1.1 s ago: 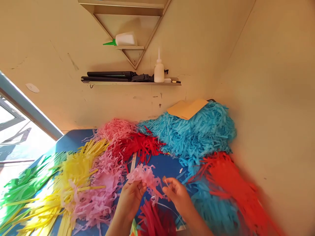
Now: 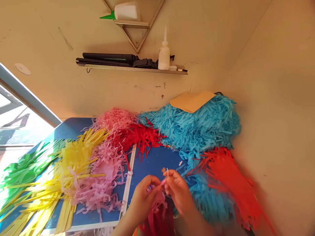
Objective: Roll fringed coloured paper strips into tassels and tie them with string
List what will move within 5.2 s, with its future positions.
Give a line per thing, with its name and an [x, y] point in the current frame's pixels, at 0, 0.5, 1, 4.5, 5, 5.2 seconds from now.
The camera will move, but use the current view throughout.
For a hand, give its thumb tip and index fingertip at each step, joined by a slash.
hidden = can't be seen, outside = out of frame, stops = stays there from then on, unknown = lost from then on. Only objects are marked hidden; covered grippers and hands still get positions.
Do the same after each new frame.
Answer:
pink paper tassel: [158, 198] [160, 197] [155, 192] hidden hidden hidden
multicoloured tassel garland: [157, 222] [157, 225] [158, 224] [151, 210] stops
white string: [167, 174] [162, 184] [162, 184] hidden hidden hidden
left hand: [161, 185]/[161, 186] [160, 185]/[160, 184] [162, 189]/[163, 190] [48, 152]/[38, 148] [87, 164]/[82, 162] [78, 165]/[73, 163]
right hand: [165, 178]/[163, 180] [162, 182]/[159, 186] [164, 183]/[162, 187] unknown

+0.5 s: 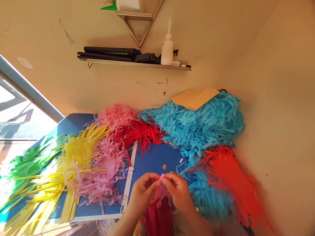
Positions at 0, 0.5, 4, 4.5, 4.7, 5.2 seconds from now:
pink paper tassel: [160, 193] [155, 188] hidden hidden hidden hidden
multicoloured tassel garland: [157, 219] [158, 218] [151, 204] stops
left hand: [161, 181]/[160, 180] [163, 185]/[163, 186] [51, 146]/[41, 142] [89, 158]/[84, 157] [80, 159]/[75, 158] [77, 160]/[72, 164]

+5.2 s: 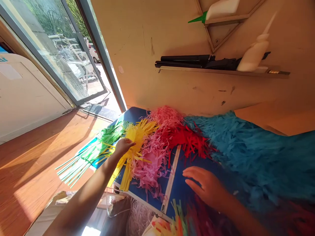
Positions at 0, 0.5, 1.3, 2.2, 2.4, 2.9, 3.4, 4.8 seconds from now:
yellow fringed paper strip: [134, 141] [134, 138] [132, 139] [133, 140] [133, 139] [132, 139] [133, 136] [135, 135]
left hand: [135, 142]/[131, 143] [137, 143]/[128, 146] [134, 144]/[132, 147] [135, 146]/[132, 149] [135, 147]/[132, 150] [135, 147]/[132, 150] [134, 139]/[132, 143] [135, 138]/[132, 139]
right hand: [187, 180]/[183, 177] [137, 142]/[134, 139] [135, 142]/[137, 141] [137, 136]/[138, 137] [141, 135]/[138, 132] [139, 135]/[136, 133] [140, 137]/[136, 135] [130, 154]/[135, 145]

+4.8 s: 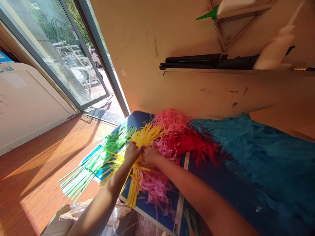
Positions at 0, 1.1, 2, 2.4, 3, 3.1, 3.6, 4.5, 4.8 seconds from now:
yellow fringed paper strip: [140, 142] [132, 108] [214, 175] [217, 189] [210, 184] [209, 183] [209, 182] [209, 182] [213, 182]
left hand: [140, 145]/[137, 146] [147, 116]/[146, 119] [204, 184]/[216, 181] [210, 199]/[218, 195] [205, 193]/[209, 194] [201, 188]/[202, 190] [201, 176]/[196, 180] [203, 177]/[202, 174] [207, 189]/[210, 189]
right hand: [136, 163]/[140, 153] [148, 154]/[148, 139] unknown

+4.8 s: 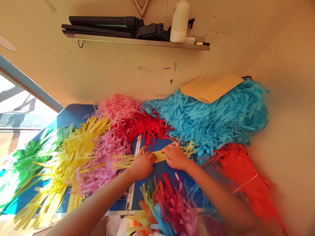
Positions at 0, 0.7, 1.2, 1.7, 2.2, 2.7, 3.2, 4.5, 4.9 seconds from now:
left hand: [153, 164]/[156, 162] [153, 160]/[154, 158] [151, 153]/[150, 157] [151, 152]/[149, 157] [154, 158]/[156, 156] [155, 154]/[154, 156] [150, 154]/[149, 156] [155, 155]/[154, 158] [150, 157]/[150, 159]
right hand: [168, 157]/[162, 153] [167, 159]/[164, 155] [166, 151]/[167, 153] [167, 150]/[168, 153] [162, 156]/[163, 155] [159, 156]/[160, 154] [168, 153]/[169, 155] [160, 155]/[160, 156] [169, 157]/[169, 158]

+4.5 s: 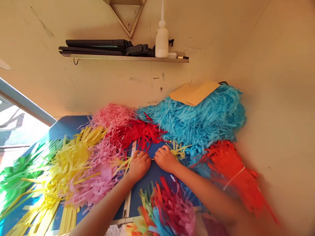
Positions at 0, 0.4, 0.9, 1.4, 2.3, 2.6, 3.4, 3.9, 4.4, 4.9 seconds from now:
yellow fringed paper strip: [152, 159] [155, 162] [156, 161] [157, 161] [169, 181] [163, 187] [126, 190] [140, 202] [143, 213] [146, 215]
multicoloured tassel garland: [161, 210] [161, 210] [161, 210] [161, 210] [161, 210] [161, 210] [161, 210] [161, 210] [161, 210] [165, 225]
white string: hidden hidden hidden hidden hidden hidden [168, 142] [169, 143] [161, 170] [165, 176]
left hand: [151, 159]/[150, 162] [146, 162]/[146, 164] [147, 161]/[145, 164] [153, 164]/[156, 164] [152, 164]/[155, 164] [151, 168]/[156, 165] [118, 163]/[119, 164] [152, 166]/[153, 170] [157, 174]/[158, 169] [160, 176]/[163, 177]
right hand: [156, 159]/[156, 160] [164, 161]/[165, 162] [166, 159]/[166, 161] [164, 160]/[162, 159] [156, 165]/[156, 170] [154, 167]/[157, 167] [170, 145]/[167, 146] [171, 149]/[171, 148] [164, 168]/[162, 168] [167, 176]/[165, 174]

